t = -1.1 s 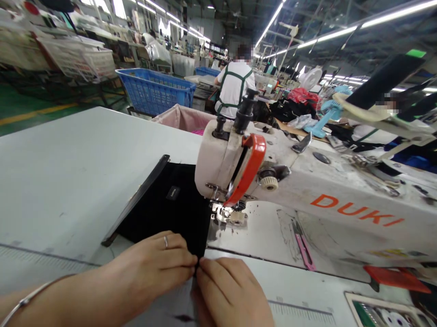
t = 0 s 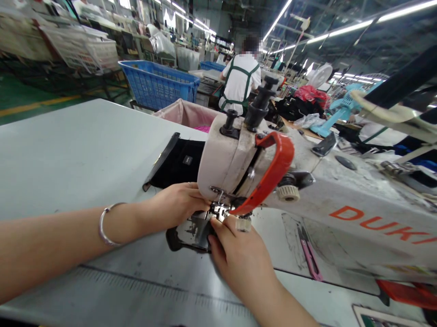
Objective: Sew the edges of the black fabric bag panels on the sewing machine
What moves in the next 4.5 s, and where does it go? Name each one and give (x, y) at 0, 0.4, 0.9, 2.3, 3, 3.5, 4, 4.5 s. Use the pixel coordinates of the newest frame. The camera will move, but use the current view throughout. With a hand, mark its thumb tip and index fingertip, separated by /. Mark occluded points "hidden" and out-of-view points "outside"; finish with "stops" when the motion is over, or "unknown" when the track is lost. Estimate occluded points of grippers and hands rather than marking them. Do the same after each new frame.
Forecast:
black fabric bag panel: (183, 173) (183, 173) (131, 205) (129, 267) (135, 251) (144, 246) (149, 221) (159, 195)
left hand: (206, 204)/(209, 214) (205, 202)/(207, 212) (196, 215)/(206, 217) (177, 308)/(204, 275) (189, 295)/(201, 265) (183, 303)/(202, 263) (187, 266)/(207, 248) (198, 230)/(211, 224)
right hand: (216, 236)/(211, 222) (217, 234)/(212, 230) (227, 228)/(222, 232) (216, 286)/(215, 302) (226, 262)/(212, 269) (223, 291)/(227, 310) (219, 255)/(203, 248) (222, 242)/(209, 224)

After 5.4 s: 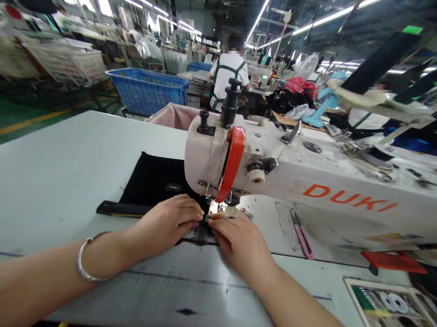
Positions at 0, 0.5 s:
left hand: (200, 218)/(204, 223) (202, 205)/(206, 212)
right hand: (216, 227)/(208, 229) (220, 223)/(209, 218)

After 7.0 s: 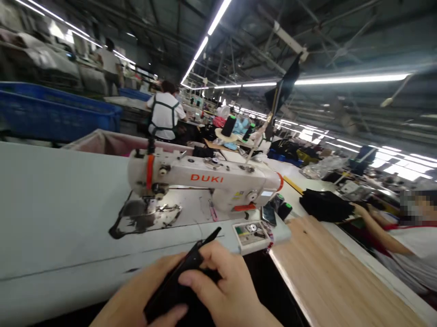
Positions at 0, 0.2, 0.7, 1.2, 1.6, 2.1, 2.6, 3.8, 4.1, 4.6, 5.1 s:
black fabric bag panel: (181, 292) (152, 304) (131, 308) (127, 299) (125, 302) (124, 299) (121, 300) (81, 244) (81, 241) (78, 237) (82, 242)
left hand: (174, 296)/(180, 264) (153, 286)/(165, 264) (132, 272)/(137, 256) (126, 263)/(126, 257) (120, 265)/(124, 261) (118, 261)/(121, 261) (121, 260)/(122, 263) (143, 203)/(143, 203) (132, 222)/(144, 216) (134, 220)/(146, 215) (135, 220)/(147, 214)
right hand: (187, 276)/(194, 272) (164, 282)/(169, 280) (160, 274)/(161, 280) (157, 267)/(164, 272) (156, 265)/(164, 269) (156, 263)/(146, 262) (154, 263)/(144, 268) (138, 232)/(132, 229) (141, 233)/(133, 230) stops

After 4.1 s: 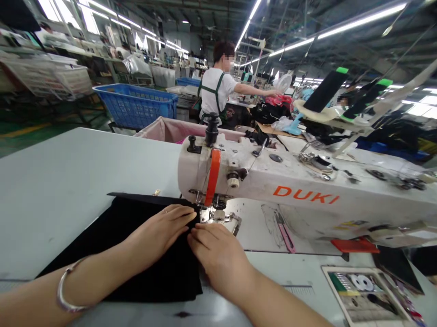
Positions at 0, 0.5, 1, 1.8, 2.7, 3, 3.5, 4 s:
black fabric bag panel: (137, 243) (134, 240) (138, 245) (135, 239) (135, 240) (136, 238) (143, 226) (143, 226)
left hand: (185, 225)/(197, 218) (187, 224)/(198, 217) (188, 223)/(200, 217) (166, 268)/(186, 245) (155, 286)/(195, 263) (160, 285)/(194, 265) (169, 258)/(196, 249) (168, 284)/(195, 274)
right hand: (194, 248)/(185, 239) (194, 252)/(185, 239) (195, 251)/(186, 238) (211, 229)/(215, 231) (189, 307)/(188, 311) (191, 302)/(190, 302) (198, 272)/(190, 281) (196, 295)/(188, 295)

